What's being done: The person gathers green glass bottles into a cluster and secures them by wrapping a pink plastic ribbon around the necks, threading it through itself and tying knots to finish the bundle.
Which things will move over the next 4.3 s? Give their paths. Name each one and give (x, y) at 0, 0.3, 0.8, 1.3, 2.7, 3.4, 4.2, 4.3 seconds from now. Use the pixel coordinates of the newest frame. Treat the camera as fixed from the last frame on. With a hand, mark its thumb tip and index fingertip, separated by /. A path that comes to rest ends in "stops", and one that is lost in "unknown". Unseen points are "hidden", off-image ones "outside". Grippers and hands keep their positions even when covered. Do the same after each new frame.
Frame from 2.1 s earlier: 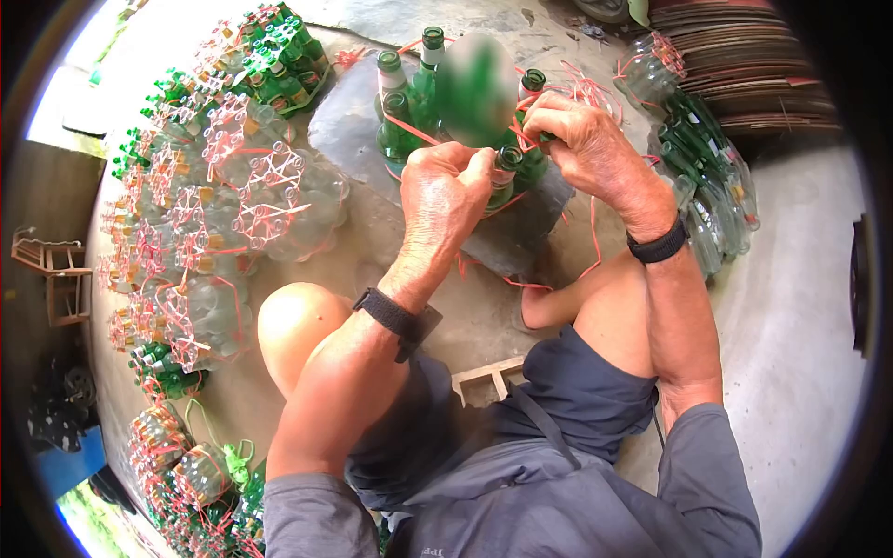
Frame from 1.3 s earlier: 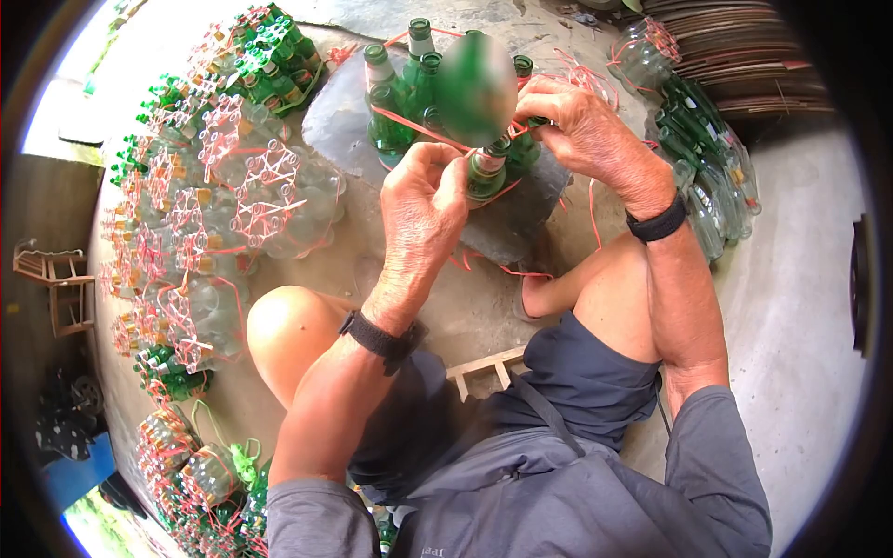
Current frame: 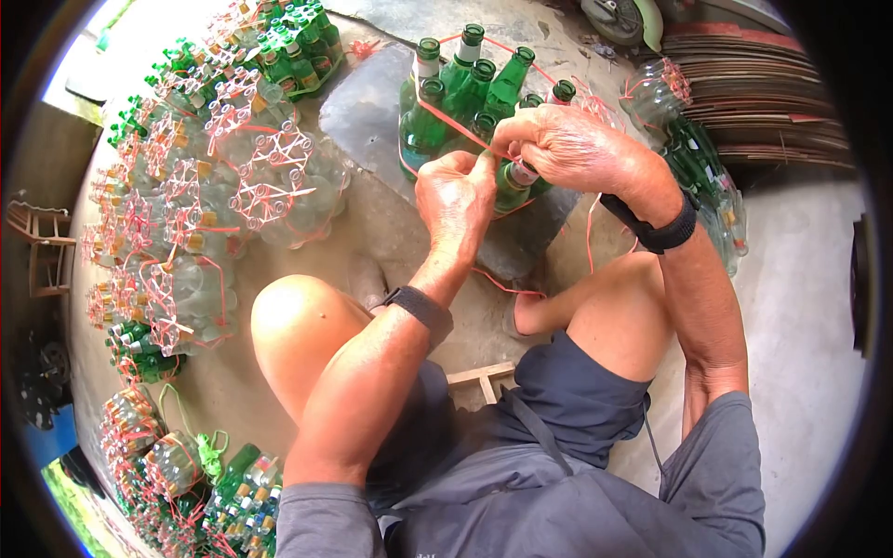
pink plastic ribbon: (491, 149) (489, 147) (492, 147) (505, 148) (516, 151) stops
left hand: (494, 152)/(487, 168) (491, 150)/(487, 171) (494, 149)/(490, 177) (500, 147)/(497, 177) (505, 153)/(516, 159) (503, 155)/(518, 158) (488, 161)/(495, 172) (487, 161)/(495, 174)
right hand: (527, 155)/(504, 150) (527, 154)/(513, 153) (531, 150)/(522, 149) (550, 128)/(557, 119) (540, 87)/(528, 86) (540, 88)/(526, 96) (552, 102)/(535, 110) (554, 103)/(534, 111)

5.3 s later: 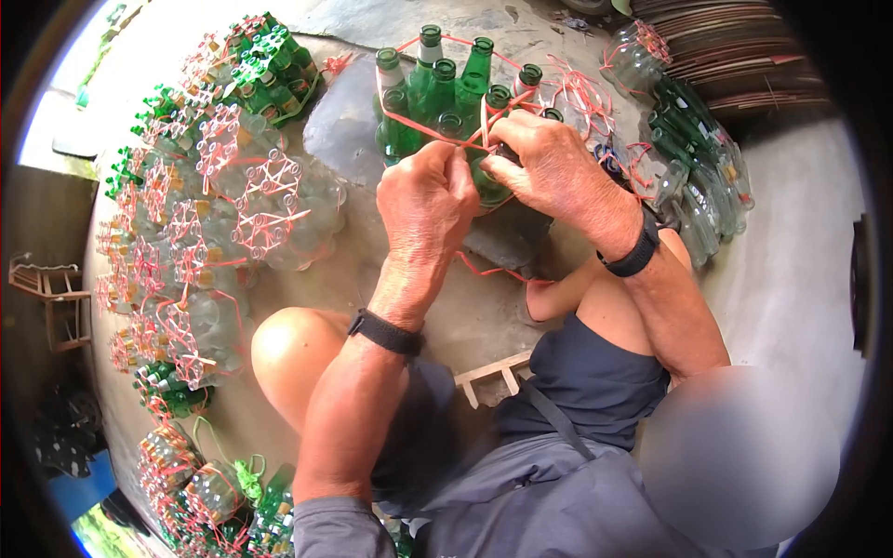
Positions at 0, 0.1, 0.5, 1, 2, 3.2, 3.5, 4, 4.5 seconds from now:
left hand: (456, 152)/(453, 152) (455, 151)/(449, 154) (458, 144)/(450, 150) (467, 119)/(461, 119) (455, 99)/(442, 95) (481, 145)/(466, 164) (478, 146)/(470, 163) (468, 161)/(478, 139) (469, 162)/(480, 143)
right hand: (495, 160)/(496, 140) (493, 159)/(494, 137) (493, 163)/(496, 145) (496, 157)/(495, 145) (504, 164)/(496, 140) (541, 124)/(525, 120) stops

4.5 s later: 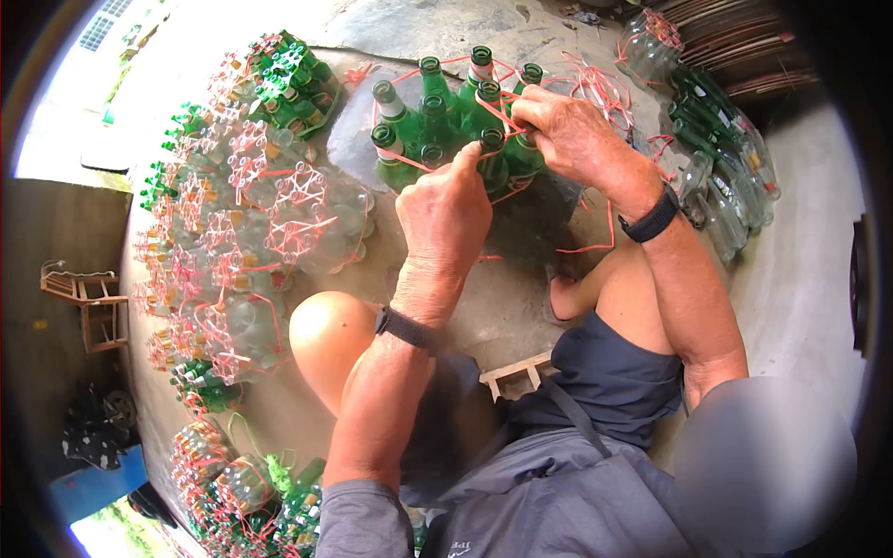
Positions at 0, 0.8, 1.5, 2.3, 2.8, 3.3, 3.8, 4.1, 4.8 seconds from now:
cluster of green glass bottles: (460, 126) (460, 130) (445, 137) (429, 145) (424, 151) (427, 149) (430, 148) (433, 147) (438, 145)
pink plastic ribbon: (486, 153) (476, 159) (462, 161) stops
left hand: (468, 167)/(478, 148) (471, 182)/(472, 175) (464, 166)/(465, 183) (457, 167)/(462, 193) (453, 170)/(462, 196) (457, 168)/(463, 198) (456, 169)/(468, 193) (456, 171)/(467, 198) (462, 177)/(474, 190)
right hand: (537, 127)/(523, 125) (535, 128)/(524, 121) (491, 137)/(470, 139) (483, 149)/(484, 155) (483, 138)/(478, 137) (475, 114)/(478, 109) (485, 104)/(488, 79) (476, 75)/(471, 59) (435, 81)/(434, 78)

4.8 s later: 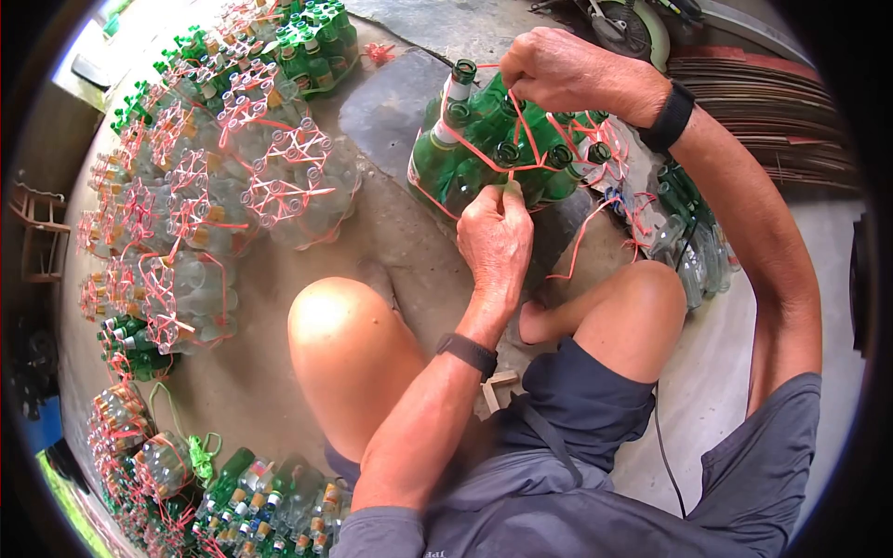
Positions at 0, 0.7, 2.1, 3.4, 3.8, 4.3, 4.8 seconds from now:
cluster of green glass bottles: (498, 146) (497, 148) (510, 153) (521, 141) (515, 142) (516, 140) (532, 140)
pink plastic ribbon: (511, 170) (509, 172) (510, 193) (518, 171) (513, 170) (512, 169) (520, 164)
left hand: (511, 185)/(514, 201) (511, 186)/(513, 207) (508, 214)/(514, 225) (521, 184)/(529, 195) (515, 191)/(528, 201) (513, 205)/(519, 209) (523, 182)/(504, 200)
right hand: (525, 85)/(519, 82) (503, 100)/(504, 95) (532, 209)/(520, 197) (565, 164)/(566, 151) (537, 169)/(545, 160) stops

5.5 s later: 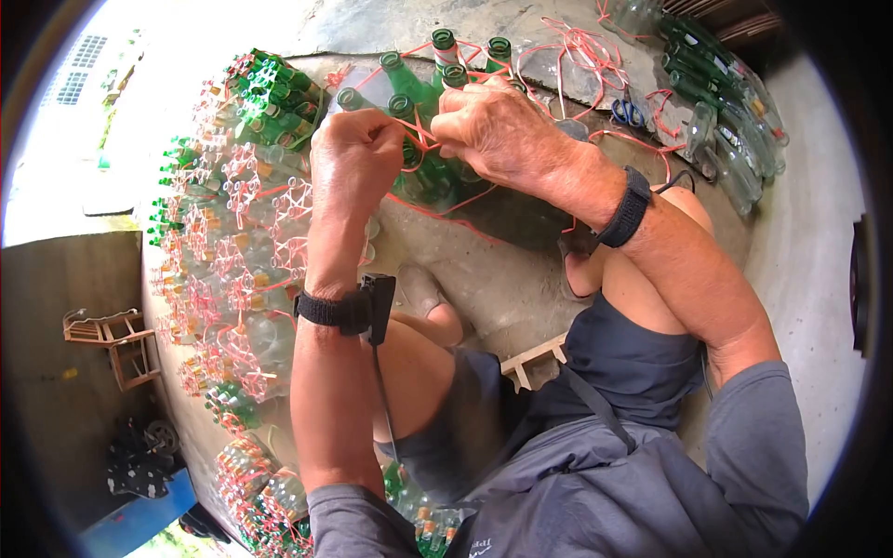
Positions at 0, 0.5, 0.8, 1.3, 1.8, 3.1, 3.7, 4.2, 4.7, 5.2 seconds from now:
cluster of green glass bottles: (430, 123) (428, 126) (426, 127) (426, 127) (430, 122) (419, 142) (422, 137) (416, 138) stops
pink plastic ribbon: (424, 142) (423, 147) (421, 148) (424, 146) (450, 155) (438, 179) stops
left hand: (391, 125)/(394, 132) (383, 142)/(381, 139) (385, 156)/(388, 151) (390, 156)/(391, 155) (449, 161)/(453, 158) (443, 192)/(441, 176) (436, 177)/(443, 176) (438, 174)/(447, 187) (436, 176)/(449, 191) (435, 172)/(449, 193)
right hand: (444, 141)/(444, 137) (446, 145)/(444, 138) (449, 146)/(445, 140) (475, 141)/(456, 114) (492, 96)/(468, 88) (489, 97)/(456, 87) (463, 160)/(424, 174) (463, 151)/(439, 167) (461, 160)/(443, 174) (460, 162)/(449, 170)

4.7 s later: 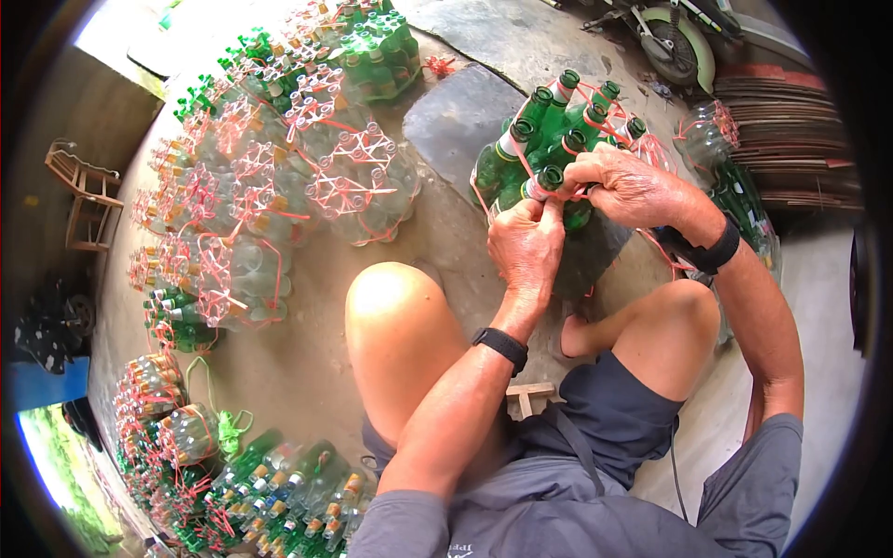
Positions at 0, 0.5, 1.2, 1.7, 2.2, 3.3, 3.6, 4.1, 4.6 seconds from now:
left hand: (554, 194)/(549, 212) (556, 191)/(549, 214) (559, 193)/(555, 212) (556, 196)/(553, 222) (562, 193)/(560, 218) (561, 198)/(565, 211) (561, 200)/(564, 212) (559, 206)/(561, 222) (551, 216)/(557, 231)
right hand: (587, 194)/(566, 196) (586, 195)/(571, 196) (590, 193)/(587, 188) (595, 177)/(597, 175) (612, 151)/(629, 137) (579, 120)/(572, 118) (569, 118)/(557, 115) (574, 126)/(564, 129) (581, 135)/(573, 137)

